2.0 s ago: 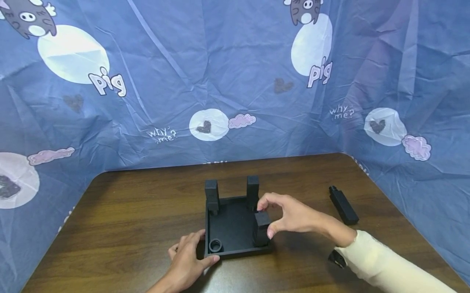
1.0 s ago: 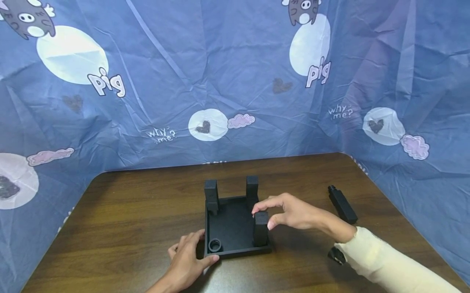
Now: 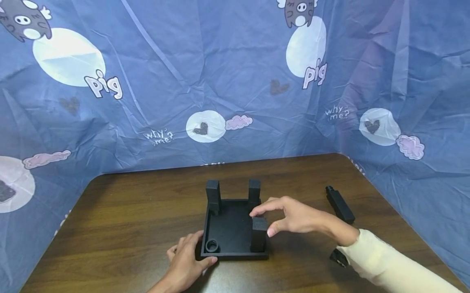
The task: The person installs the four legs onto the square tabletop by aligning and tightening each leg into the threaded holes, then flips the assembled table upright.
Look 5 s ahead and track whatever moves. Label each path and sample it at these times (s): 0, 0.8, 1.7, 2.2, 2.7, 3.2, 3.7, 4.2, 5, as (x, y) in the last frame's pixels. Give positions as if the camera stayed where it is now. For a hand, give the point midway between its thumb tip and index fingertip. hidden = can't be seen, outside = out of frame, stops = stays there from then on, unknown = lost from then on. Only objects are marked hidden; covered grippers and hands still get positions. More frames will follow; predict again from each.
black square table leg: (340, 205) (340, 205) (340, 205) (340, 207) (339, 206) (335, 212) (312, 189) (293, 188) (253, 198)
right hand: (256, 219) (306, 204) (335, 201) (338, 210) (337, 212) (328, 209) (306, 181) (290, 177) (251, 186)

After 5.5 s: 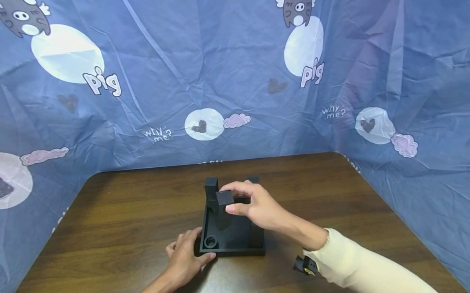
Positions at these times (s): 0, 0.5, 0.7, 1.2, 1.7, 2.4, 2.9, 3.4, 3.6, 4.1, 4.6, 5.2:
black square table leg: (225, 208) (208, 225) (207, 229) stops
right hand: (221, 198) (204, 211) (203, 215) (203, 219) (201, 219) (201, 217) (203, 223) (201, 217) (200, 217) (202, 222) (199, 220) (202, 217)

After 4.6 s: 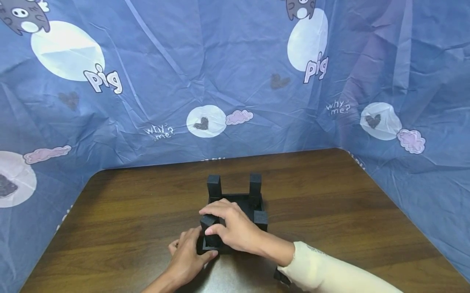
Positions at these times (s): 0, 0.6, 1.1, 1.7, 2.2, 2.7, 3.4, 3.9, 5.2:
left hand: (211, 234) (211, 236) (212, 237) (211, 235) (212, 236) (212, 235) (212, 235) (212, 235) (198, 218)
right hand: (201, 218) (204, 214) (205, 217) (204, 218) (206, 219) (204, 218) (205, 218) (205, 215) (260, 204)

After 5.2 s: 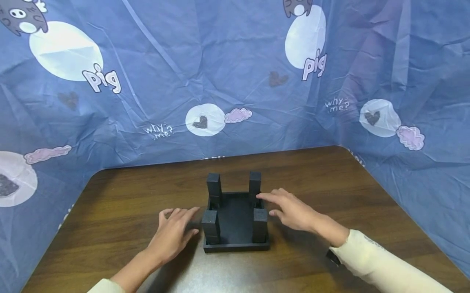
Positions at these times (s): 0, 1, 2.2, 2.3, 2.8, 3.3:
black square tabletop with two legs attached: (236, 221) (236, 221) (239, 216) (238, 218) (242, 210) (243, 202)
black square table leg: (259, 226) (259, 226) (267, 213) (267, 209) (267, 172) (261, 156)
black square table leg: (211, 227) (211, 227) (211, 217) (209, 213) (209, 179) (214, 161)
left hand: (198, 216) (203, 216) (200, 207) (204, 210) (202, 213) (209, 202)
right hand: (259, 201) (267, 218) (275, 208) (271, 209) (273, 205) (280, 200)

